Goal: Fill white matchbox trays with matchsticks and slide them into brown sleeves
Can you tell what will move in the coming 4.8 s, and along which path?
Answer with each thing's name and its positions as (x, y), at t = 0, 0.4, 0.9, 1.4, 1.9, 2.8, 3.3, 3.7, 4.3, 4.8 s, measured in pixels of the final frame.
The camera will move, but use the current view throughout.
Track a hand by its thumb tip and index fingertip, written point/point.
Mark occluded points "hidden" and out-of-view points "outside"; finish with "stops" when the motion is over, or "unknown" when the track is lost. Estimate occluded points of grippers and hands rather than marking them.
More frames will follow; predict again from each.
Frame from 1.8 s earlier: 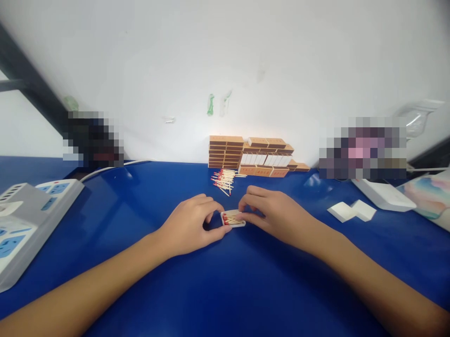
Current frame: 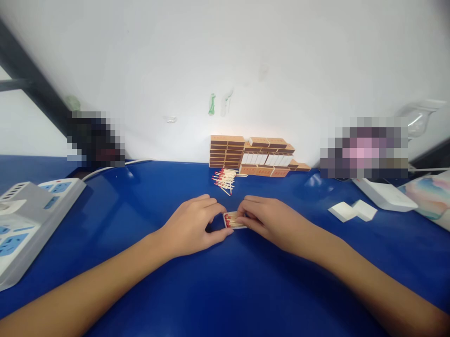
white matchbox tray: (235, 220) (235, 216) (230, 211) (235, 217) stops
red-tipped matchstick: hidden hidden hidden hidden hidden (242, 181) (244, 183) (245, 184) (241, 191) (234, 217)
right hand: (240, 217)/(241, 222) (241, 206)/(241, 210) (252, 188)/(257, 195) (239, 215)/(243, 218) (238, 217)/(241, 222) (243, 180)/(244, 180) (244, 181)/(247, 183) (245, 184)/(249, 185) (245, 191)/(247, 196) (238, 216)/(240, 223)

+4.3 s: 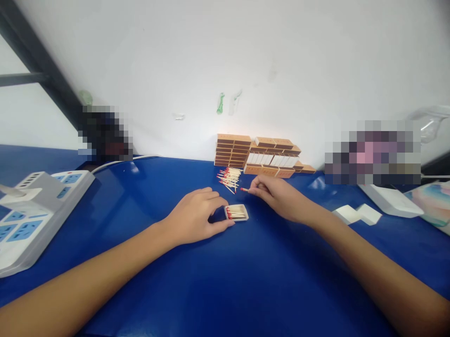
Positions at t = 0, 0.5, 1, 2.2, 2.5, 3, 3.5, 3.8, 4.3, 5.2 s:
red-tipped matchstick: (246, 190) (239, 214) hidden hidden hidden hidden hidden hidden hidden hidden
red-tipped matchstick: hidden hidden hidden hidden (229, 188) (248, 202) (239, 214) (239, 216) (239, 216) hidden
right hand: (250, 190)/(252, 195) (243, 214)/(244, 220) (243, 204)/(246, 208) (236, 188)/(241, 193) (228, 188)/(234, 190) (253, 200)/(258, 206) (247, 217)/(249, 220) (246, 216)/(247, 219) (247, 216)/(247, 220) (253, 196)/(257, 197)

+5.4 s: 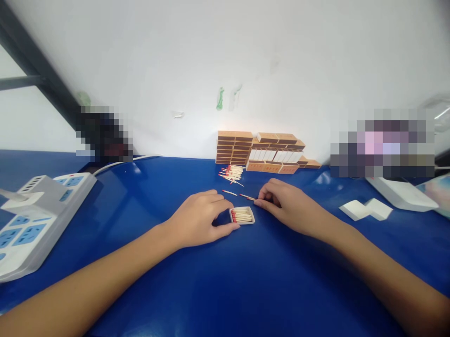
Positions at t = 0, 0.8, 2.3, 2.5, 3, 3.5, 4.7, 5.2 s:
red-tipped matchstick: (248, 198) (248, 198) (251, 200) (251, 201) (249, 201) (246, 205) (242, 210) hidden
right hand: (257, 199)/(263, 203) (253, 197)/(255, 201) (259, 196)/(260, 202) (259, 196)/(260, 202) (256, 198)/(259, 203) (255, 201)/(256, 206) (249, 208)/(249, 209) (237, 193)/(239, 193)

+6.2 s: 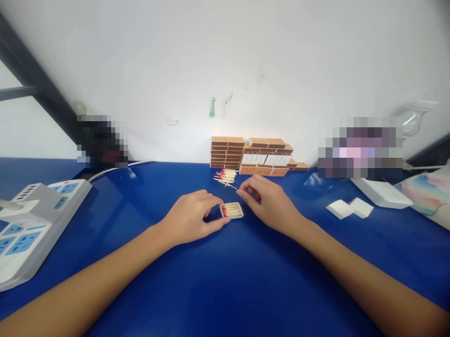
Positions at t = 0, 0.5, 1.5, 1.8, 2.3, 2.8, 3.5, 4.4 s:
right hand: (241, 192)/(242, 196) (232, 186)/(236, 186) (244, 193)/(246, 194) (238, 193)/(242, 196) (248, 189)/(250, 193) stops

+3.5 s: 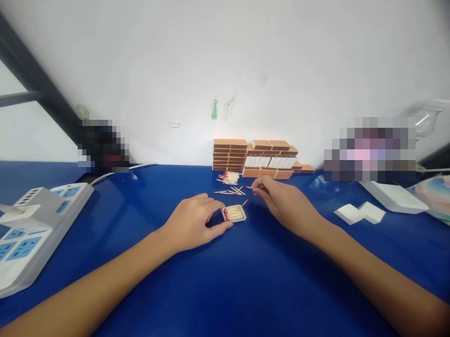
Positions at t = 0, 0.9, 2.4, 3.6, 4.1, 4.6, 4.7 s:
red-tipped matchstick: (250, 187) (246, 190) (236, 210) stops
right hand: (258, 191)/(256, 193) (255, 192)/(254, 195) (243, 208)/(244, 212) stops

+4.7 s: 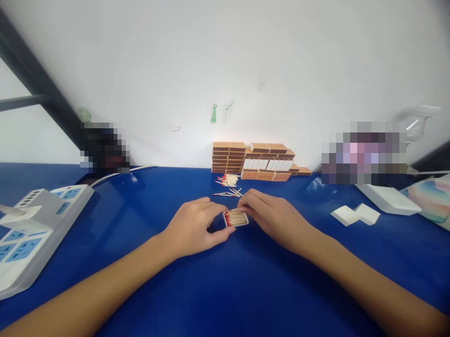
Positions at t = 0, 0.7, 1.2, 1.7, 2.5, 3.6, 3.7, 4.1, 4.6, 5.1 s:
white matchbox tray: (236, 218) (235, 216) (235, 218) (233, 216) (233, 217) (234, 219) (232, 215) (228, 197) (229, 196) (231, 199)
brown matchbox sleeve: (294, 167) (294, 167) (294, 167) (294, 167) (294, 167) (301, 163) (295, 165) (254, 183) (250, 189) (245, 195)
left hand: (231, 227)/(228, 215) (231, 225)/(229, 213) (231, 227)/(229, 215) (230, 225)/(228, 214) (229, 226)/(227, 214) (230, 227)/(228, 216) (229, 222)/(226, 210) (225, 207)/(222, 194) (226, 207)/(223, 192) (228, 211)/(226, 193)
right hand: (243, 208)/(243, 213) (244, 205)/(245, 208) (241, 212)/(240, 213) (247, 201)/(246, 201) (261, 191)/(265, 194) (299, 163)/(300, 170) unknown

